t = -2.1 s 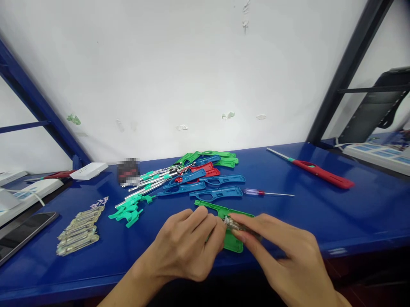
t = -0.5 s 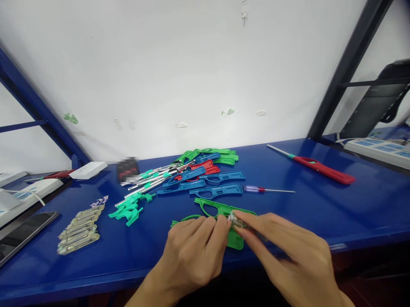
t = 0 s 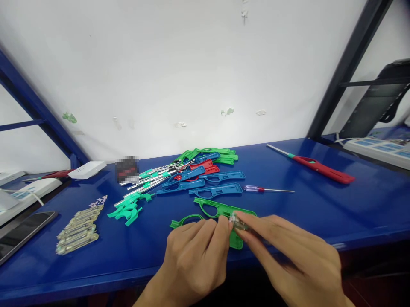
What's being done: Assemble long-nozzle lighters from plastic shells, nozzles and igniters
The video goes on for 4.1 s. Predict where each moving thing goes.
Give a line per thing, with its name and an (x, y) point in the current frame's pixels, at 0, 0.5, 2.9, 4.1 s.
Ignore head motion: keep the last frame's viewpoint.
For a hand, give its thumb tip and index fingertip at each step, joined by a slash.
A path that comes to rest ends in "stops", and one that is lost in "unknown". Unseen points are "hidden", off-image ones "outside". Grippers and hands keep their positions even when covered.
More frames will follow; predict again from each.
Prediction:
right hand: (247, 227)/(237, 219) (248, 226)/(238, 218) (248, 232)/(244, 221) (241, 231)/(231, 228)

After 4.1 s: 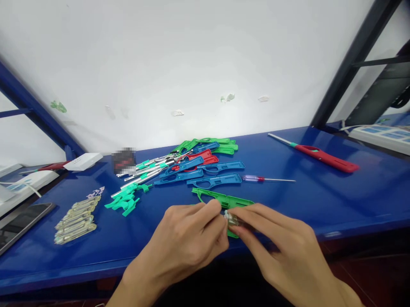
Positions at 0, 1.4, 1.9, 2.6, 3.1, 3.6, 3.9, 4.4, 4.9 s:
clear lighter fuel canister: (236, 220) (241, 219) (226, 207) (225, 202) (217, 198) (224, 204) (222, 203) (189, 183) (216, 199)
left hand: (221, 216)/(217, 236) (237, 210)/(240, 207) (228, 211)/(232, 211) (224, 205)/(234, 212) (218, 201)/(228, 202) (219, 208)/(234, 213) (218, 208)/(229, 216) (202, 187)/(208, 199) (215, 204)/(219, 215)
right hand: (239, 221)/(229, 219) (240, 208)/(233, 232) (242, 197)/(258, 227) (233, 198)/(253, 217) (234, 190)/(254, 224) (230, 198)/(255, 225) (227, 203)/(252, 222) (240, 187)/(260, 210) (220, 188)/(241, 215)

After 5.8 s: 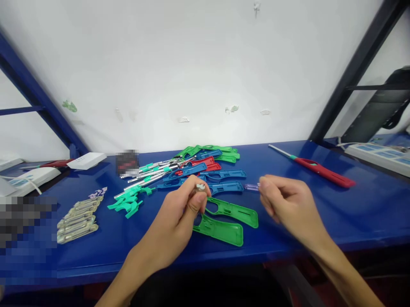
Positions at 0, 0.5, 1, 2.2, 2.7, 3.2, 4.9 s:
clear lighter fuel canister: (197, 188) (122, 178) (73, 198) (78, 201) (74, 204) (72, 207) (61, 207)
green lighter shell half: (213, 228) (213, 228) (213, 228) (213, 228) (213, 228) (213, 228) (216, 213)
left hand: (204, 189)/(208, 203) (130, 178)/(136, 173) (88, 191)/(87, 186) (87, 197)/(86, 193) (86, 198)/(83, 195) (82, 199)/(78, 195) (215, 231)/(222, 234)
right hand: (254, 178)/(271, 209) (250, 186)/(256, 212) (200, 207)/(218, 221) (89, 222)/(96, 210) unknown

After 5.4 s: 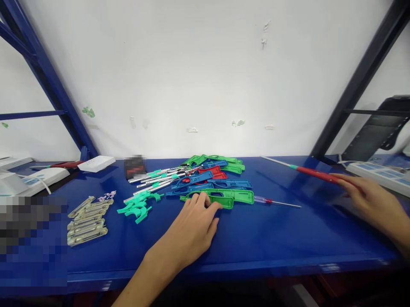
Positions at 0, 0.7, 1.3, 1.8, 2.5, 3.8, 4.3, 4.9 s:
red long-nozzle lighter: (316, 174) (234, 189) (210, 205) (223, 215) (229, 231) (236, 223) (231, 222) (235, 228)
purple-handled screwdriver: (269, 201) (265, 198) (261, 196) (276, 215) (270, 233) (287, 193) (303, 192) (287, 191)
left hand: (217, 218)/(222, 213) (222, 195)/(220, 181) (211, 194)/(210, 192) (212, 211)/(211, 214) (166, 229)/(172, 229) (238, 241)/(238, 222) (227, 218)/(229, 227) (226, 227)/(235, 229)
right hand: (337, 182)/(330, 178) (267, 201)/(254, 186) (259, 197)/(261, 197) (255, 229)/(255, 212) (252, 242)/(252, 237) (296, 180)/(285, 187) (315, 176)/(299, 183) (296, 178)/(282, 185)

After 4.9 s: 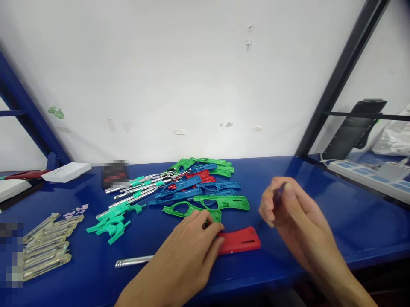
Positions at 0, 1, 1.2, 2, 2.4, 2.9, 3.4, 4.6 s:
purple-handled screwdriver: (277, 198) (275, 201) (276, 208) (267, 207) (262, 207) (272, 205) (268, 205) (269, 203)
left hand: (215, 241)/(224, 240) (226, 250)/(227, 246) (227, 250)/(228, 241) (227, 250)/(228, 239) (225, 246)/(227, 238) stops
right hand: (285, 184)/(271, 192) (286, 189)/(271, 196) (282, 195)/(263, 201) (269, 193)/(262, 188) (266, 197)/(261, 190) (261, 198)/(264, 194) (272, 194)/(265, 182) (266, 196)/(263, 177)

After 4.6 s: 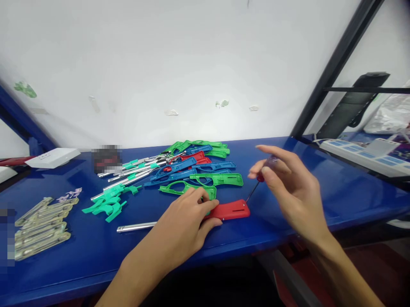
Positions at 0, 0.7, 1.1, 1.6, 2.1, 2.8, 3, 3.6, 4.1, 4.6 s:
purple-handled screwdriver: (261, 177) (261, 178) (260, 178) (258, 177) (261, 176) (257, 176) (262, 179) (258, 175) (285, 159) (271, 169)
right hand: (259, 170)/(257, 151) (263, 167)/(257, 152) (261, 172)/(256, 156) (261, 170)/(258, 155) (258, 175)/(266, 167) (262, 170)/(258, 157) (259, 174)/(271, 170) (260, 173)/(257, 150) (286, 155)/(301, 133) (269, 161)/(271, 158)

